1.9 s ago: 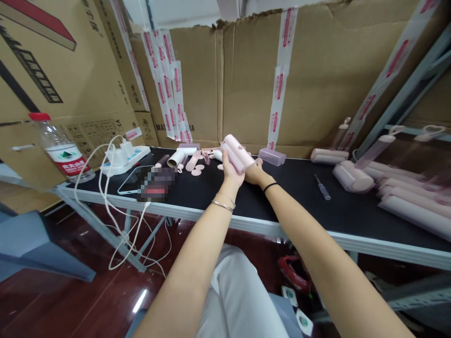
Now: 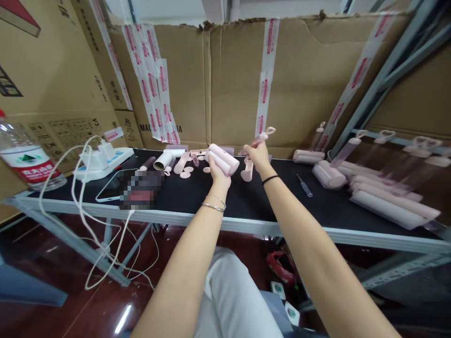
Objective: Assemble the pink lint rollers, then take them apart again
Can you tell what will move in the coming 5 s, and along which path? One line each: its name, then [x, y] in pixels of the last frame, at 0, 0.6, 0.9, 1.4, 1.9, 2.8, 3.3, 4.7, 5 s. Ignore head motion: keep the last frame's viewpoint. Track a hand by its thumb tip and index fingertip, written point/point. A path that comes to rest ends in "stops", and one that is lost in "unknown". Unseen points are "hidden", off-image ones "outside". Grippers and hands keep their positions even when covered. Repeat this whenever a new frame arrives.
pink lint roller head with white roll: [223, 160] [236, 159] [237, 162] [238, 160] [304, 158] [310, 173] stops
translucent purple roller cover: [219, 164] [228, 159] [228, 162] [228, 158] [300, 160] [306, 175] stops
translucent handle with heart loop: [258, 142] [276, 150] [274, 150] [274, 149] [320, 136] [325, 149] stops
white adhesive roll: [216, 159] [216, 159] [216, 159] [216, 159] [216, 159] [216, 159] [216, 159] [218, 158] [230, 155]
round pink end cap: [206, 170] [206, 170] [206, 170] [206, 170] [206, 170] [206, 170] hidden [241, 161] [239, 158]
pink U-shaped roller bracket: [247, 171] [247, 171] [247, 171] [247, 171] [247, 171] [235, 164] [235, 166] [247, 169] [247, 169]
left hand: [209, 155]/[218, 151] [227, 150]/[236, 153] [231, 149]/[234, 153] [229, 148]/[235, 150] [226, 153]/[232, 156] [233, 167]/[232, 163] [212, 172]/[211, 169] [213, 173]/[218, 163] [226, 162]/[230, 151]
right hand: [241, 149]/[242, 149] [257, 150]/[262, 149] [255, 153]/[260, 152] [251, 151]/[254, 151] [305, 154]/[311, 148] [235, 167]/[232, 167] [230, 169]/[228, 170] [243, 161]/[238, 158] [239, 157]/[241, 155]

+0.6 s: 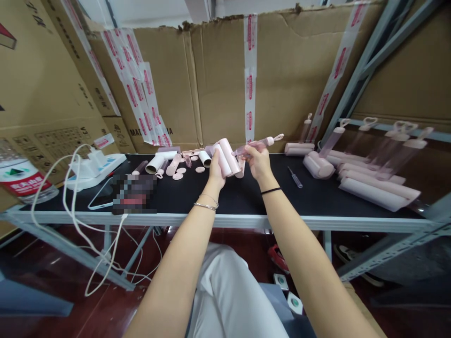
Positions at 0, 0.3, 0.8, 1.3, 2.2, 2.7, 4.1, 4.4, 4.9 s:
pink lint roller head with white roll: [225, 157] [227, 160] [227, 158] [292, 151] [298, 165] stops
translucent purple roller cover: [217, 158] [218, 161] [218, 157] [288, 154] [294, 167] stops
translucent handle with heart loop: [259, 146] [257, 146] [257, 145] [304, 128] [309, 141] stops
white adhesive roll: [204, 158] [204, 158] [204, 158] [204, 158] [204, 158] [204, 158] [208, 157] [217, 154] [230, 159]
round pink end cap: [200, 169] [200, 169] [200, 169] [200, 169] [200, 169] hidden [232, 158] [228, 156] [237, 150]
pink U-shaped roller bracket: [241, 168] [241, 168] [241, 168] [241, 168] [225, 162] [224, 164] [234, 166] stops
left hand: [216, 149]/[226, 151] [220, 148]/[224, 151] [218, 147]/[225, 148] [216, 152]/[223, 155] [224, 165]/[224, 161] [205, 171]/[204, 169] [206, 173]/[211, 163] [218, 161]/[220, 149] [227, 170]/[219, 149]
right hand: [245, 146]/[250, 145] [243, 150]/[248, 148] [238, 148]/[242, 148] [294, 147]/[299, 141] [227, 165]/[224, 165] [221, 168]/[220, 169] [234, 159]/[229, 155] [229, 155]/[232, 153] [239, 148]/[243, 148]

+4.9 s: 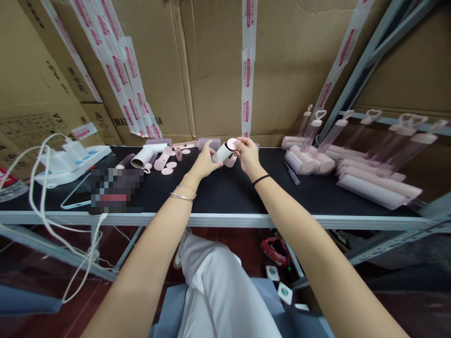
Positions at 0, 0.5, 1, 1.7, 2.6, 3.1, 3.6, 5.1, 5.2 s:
white adhesive roll: [223, 153] [226, 158] [229, 165] [227, 164] [229, 153] [226, 153] [220, 158] [217, 158] [216, 157]
round pink end cap: [232, 144] [232, 148] [229, 151] [227, 149] [233, 139] [229, 140] [221, 145] [216, 145] [215, 145]
round pink end cap: [167, 171] [167, 171] [167, 171] [164, 172] [217, 172] stops
translucent purple roller cover: [255, 146] [255, 146] [255, 146] [255, 146] [255, 146] [255, 146] [255, 146] [246, 152] [245, 152]
left hand: [221, 165]/[213, 141] [232, 167]/[230, 157] [236, 169]/[231, 160] [186, 171]/[179, 159] [214, 167]/[217, 159] [208, 168]/[212, 157] [209, 170]/[212, 161] [223, 168]/[216, 155] [222, 169]/[215, 155]
right hand: [234, 141]/[238, 141] [234, 140]/[233, 144] [233, 136]/[231, 151] [229, 140]/[229, 150] [225, 150]/[232, 136] [221, 153]/[226, 136] [216, 159]/[218, 141] [250, 154]/[254, 146] [244, 154]/[242, 144]

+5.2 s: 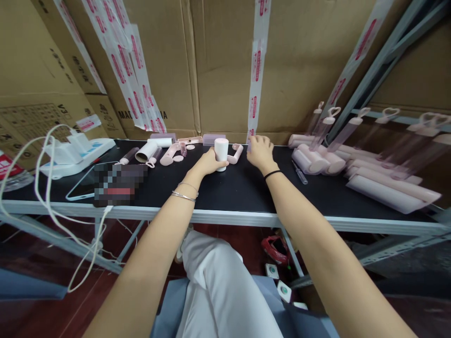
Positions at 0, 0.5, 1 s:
white adhesive roll: [221, 153] [209, 142] [214, 145]
round pink end cap: [221, 141] [204, 129] [213, 131]
pink U-shaped roller bracket: [236, 154] [228, 160] [233, 135]
translucent purple roller cover: [252, 148] [261, 154] [261, 154]
left hand: [227, 165]/[220, 151] [220, 143]/[208, 141] [225, 145]/[211, 139]
right hand: [250, 151]/[248, 140] [230, 166]/[235, 156] [236, 138]/[235, 150]

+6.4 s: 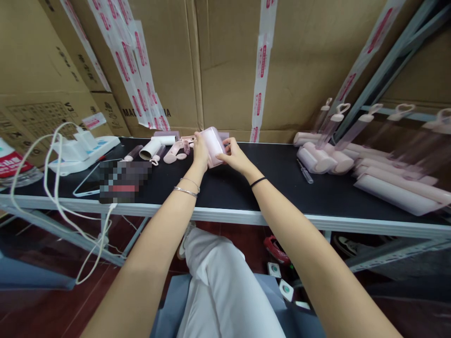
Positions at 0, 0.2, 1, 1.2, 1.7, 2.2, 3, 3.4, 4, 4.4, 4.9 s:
white adhesive roll: [212, 147] [215, 147] [225, 154] [226, 154] [225, 154] [225, 154] [229, 159] [231, 160] [230, 161] stops
pink U-shaped roller bracket: [220, 144] [222, 145] [225, 160] [225, 160] [225, 160] [225, 160] [232, 158] [232, 158] [230, 153] stops
translucent purple roller cover: [214, 148] [215, 148] [225, 152] [226, 150] [225, 150] [225, 150] [229, 162] [231, 163] [231, 163] [231, 166] [232, 167]
translucent handle with heart loop: [187, 148] [187, 148] [189, 145] [192, 146] [201, 139] [244, 135] [244, 142] [258, 130] [258, 128] [250, 129] [246, 128]
right hand: [216, 157]/[222, 146] [217, 156]/[224, 147] [229, 154]/[234, 148] [233, 151]/[236, 150] [235, 142]/[232, 139] [233, 148]/[232, 135] [236, 141]/[240, 142] [245, 135]/[246, 128] [238, 131]/[247, 127] [233, 134]/[240, 133] [231, 136]/[237, 137]

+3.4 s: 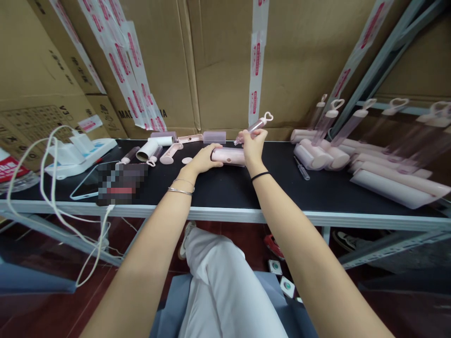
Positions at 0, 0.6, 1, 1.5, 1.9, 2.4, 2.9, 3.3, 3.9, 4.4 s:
white adhesive roll: [228, 159] [227, 160] [227, 162] [228, 163] [228, 165] [228, 164] [227, 165] [225, 159] [258, 153] [286, 148]
pink U-shaped roller bracket: [228, 157] [226, 152] [225, 154] [224, 154] [224, 155] [225, 155] [225, 155] [224, 150] [258, 145] [288, 141]
translucent purple roller cover: [228, 162] [228, 162] [228, 165] [229, 166] [229, 167] [229, 166] [228, 166] [226, 161] [258, 156] [286, 151]
translucent handle with heart loop: [254, 129] [253, 127] [246, 128] [241, 127] [235, 126] [233, 124] [233, 126] [230, 124] [293, 120] [314, 138]
left hand: [221, 166]/[223, 148] [224, 153]/[217, 153] [227, 159]/[221, 153] [228, 158]/[221, 154] [227, 159]/[221, 155] [229, 158]/[222, 155] [230, 157]/[221, 155] [221, 152]/[214, 149] [206, 151]/[203, 147] [198, 160]/[195, 153]
right hand: [241, 134]/[242, 127] [234, 130]/[243, 125] [229, 133]/[236, 131] [228, 135]/[233, 136] [225, 137]/[229, 136] [226, 137]/[227, 137] [223, 137]/[226, 138] [224, 145]/[229, 143] [262, 144]/[273, 134] [251, 152]/[257, 139]

